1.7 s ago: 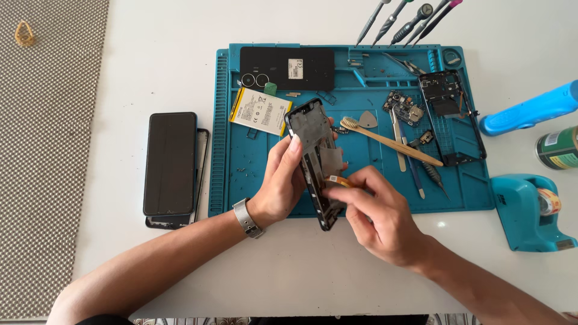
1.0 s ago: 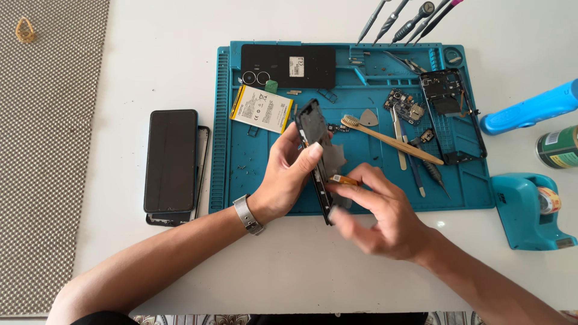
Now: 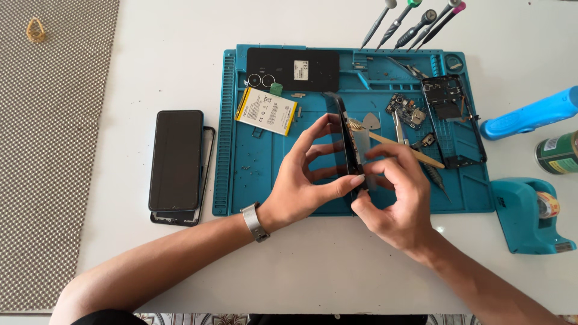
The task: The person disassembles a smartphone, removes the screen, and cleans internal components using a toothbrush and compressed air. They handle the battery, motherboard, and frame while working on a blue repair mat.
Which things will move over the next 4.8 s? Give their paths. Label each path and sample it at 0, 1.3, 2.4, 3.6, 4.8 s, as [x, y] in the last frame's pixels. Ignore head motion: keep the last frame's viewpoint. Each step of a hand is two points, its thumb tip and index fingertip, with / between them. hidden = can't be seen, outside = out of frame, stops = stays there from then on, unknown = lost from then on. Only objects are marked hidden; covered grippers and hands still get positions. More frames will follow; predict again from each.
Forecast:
phone screen panel with orange flex cable: [341, 144] [327, 146] [318, 137] [334, 168] [294, 154]
phone mid-frame with metal plate and orange ribbon: [352, 147] [383, 139] [429, 112] [416, 115] [408, 116]
left hand: [355, 184]/[333, 115] [329, 168]/[338, 104] [303, 162]/[340, 106] [319, 141]/[359, 142] [330, 158]/[317, 189]
right hand: [361, 191]/[367, 175] [389, 181]/[394, 124] [469, 139]/[403, 114] [454, 142]/[395, 126] [447, 144]/[387, 119]

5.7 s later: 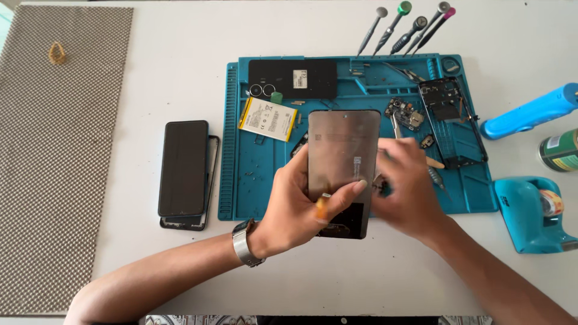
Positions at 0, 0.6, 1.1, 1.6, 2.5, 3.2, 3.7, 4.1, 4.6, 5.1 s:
phone screen panel with orange flex cable: [342, 172] [351, 179] [349, 183] [347, 182] [345, 178] [356, 199] [352, 196] [350, 193] [348, 185] [358, 178]
phone mid-frame with metal plate and orange ribbon: [302, 149] [334, 148] stops
left hand: [358, 189]/[345, 155] [365, 198]/[354, 168] [361, 202]/[353, 181] [361, 199]/[355, 177] [358, 197]/[348, 176] [352, 226]/[340, 207] [348, 220]/[338, 205] [345, 218]/[331, 203] [352, 217]/[348, 189] [356, 191]/[357, 172]
right hand: [357, 187]/[364, 161] [387, 175]/[383, 179] [385, 174]/[381, 176] [383, 170]/[376, 175] [382, 172]/[374, 173] [416, 176]/[411, 183] [407, 183]/[407, 189] [401, 180]/[403, 184] [398, 165]/[394, 162] [413, 141]/[400, 153]

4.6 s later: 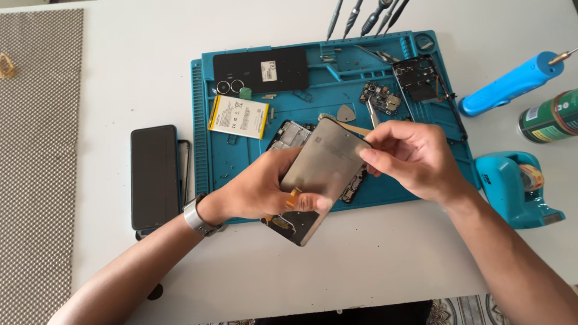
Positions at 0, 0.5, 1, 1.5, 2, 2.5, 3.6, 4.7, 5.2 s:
phone screen panel with orange flex cable: [316, 179] [327, 171] [310, 147] [310, 154] [330, 163] [248, 72] [252, 65] stops
phone mid-frame with metal plate and orange ribbon: [294, 140] [294, 140] [294, 140] [294, 140] [294, 140] [294, 140] [330, 128] [323, 154] [320, 157]
left hand: [323, 211]/[320, 182] [325, 185]/[328, 164] [307, 155]/[313, 147] [306, 175]/[316, 141] [297, 153]/[308, 140] [219, 50]/[221, 48] [315, 167]/[276, 124] [313, 174]/[308, 175] [301, 168]/[316, 157]
right hand: [368, 154]/[364, 150] [380, 127]/[370, 141] [328, 204]/[332, 174] [348, 168]/[344, 160] [355, 159]/[348, 160] [350, 133]/[339, 120] [323, 174]/[358, 132] [334, 167]/[330, 159] [334, 169]/[332, 164]

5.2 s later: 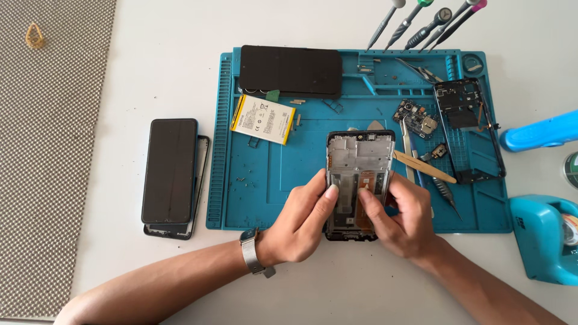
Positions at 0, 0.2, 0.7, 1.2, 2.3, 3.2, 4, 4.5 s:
phone mid-frame with metal plate and orange ribbon: [358, 184] [357, 184] [357, 185] [358, 186] [348, 183] [349, 179] [343, 169] [333, 202]
left hand: [331, 189]/[348, 179] [334, 188]/[346, 183] [335, 188]/[350, 180] [333, 189]/[348, 182] [326, 168]/[346, 172] [348, 191]/[350, 167] [336, 176]/[342, 162] [342, 207]/[344, 170]
right hand: [363, 192]/[361, 185] [363, 192]/[358, 185] [361, 193]/[357, 185] [360, 194]/[355, 186] [375, 189]/[374, 204] [362, 200]/[360, 195] [375, 176]/[373, 162] [335, 237]/[335, 229]

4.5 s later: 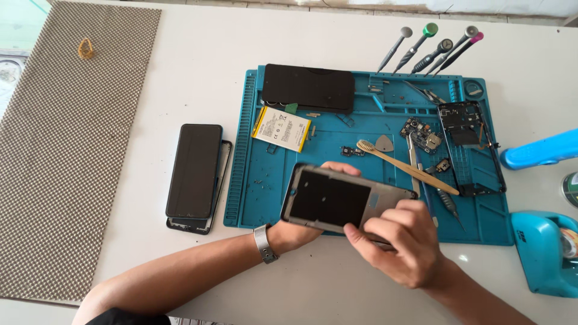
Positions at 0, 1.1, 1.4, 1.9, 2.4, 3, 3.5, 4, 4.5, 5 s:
phone mid-frame with metal plate and orange ribbon: [349, 204] [344, 211] [348, 208] [372, 168] [369, 171] [356, 181] [405, 151] [368, 212] [335, 124] [337, 127]
left hand: [355, 214]/[358, 179] [340, 221]/[355, 177] [341, 223]/[355, 172] [345, 182]/[349, 184] [344, 180]/[348, 185] [357, 197]/[353, 174] [357, 201]/[336, 158] [342, 231]/[346, 185] [319, 162]/[302, 100] [322, 168]/[304, 101]
right hand: [348, 241]/[348, 233] [345, 251]/[338, 244] [356, 241]/[349, 239] [403, 180]/[408, 179] [398, 175]/[395, 173] [381, 186]/[387, 179] [438, 148]/[439, 143] [372, 202]/[368, 190] [431, 147]/[427, 150] [364, 189]/[364, 185]

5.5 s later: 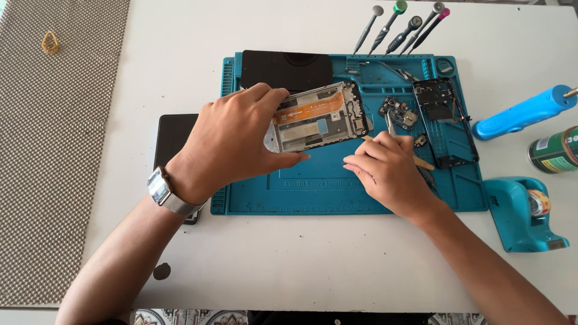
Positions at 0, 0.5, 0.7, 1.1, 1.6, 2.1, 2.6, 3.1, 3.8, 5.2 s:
phone mid-frame with metal plate and orange ribbon: [314, 118] [314, 120] [316, 118] [317, 120] [316, 123] [313, 122] [312, 119] [310, 124] [309, 113] [334, 164]
left hand: [301, 161]/[280, 96] [302, 162]/[282, 97] [301, 160]/[281, 101] [302, 163]/[283, 102] [300, 165]/[281, 106] [299, 165]/[280, 103] [299, 163]/[279, 101] [298, 163]/[280, 102] [296, 162]/[271, 98] [321, 200]/[309, 144]
right hand: [345, 171]/[347, 165] [362, 142]/[369, 146] [411, 113]/[415, 121] [452, 106]/[457, 116] [390, 135]/[394, 133] [376, 163]/[375, 154] [377, 169]/[384, 165] [375, 202]/[380, 196] [317, 181]/[320, 177] [401, 189]/[407, 188]

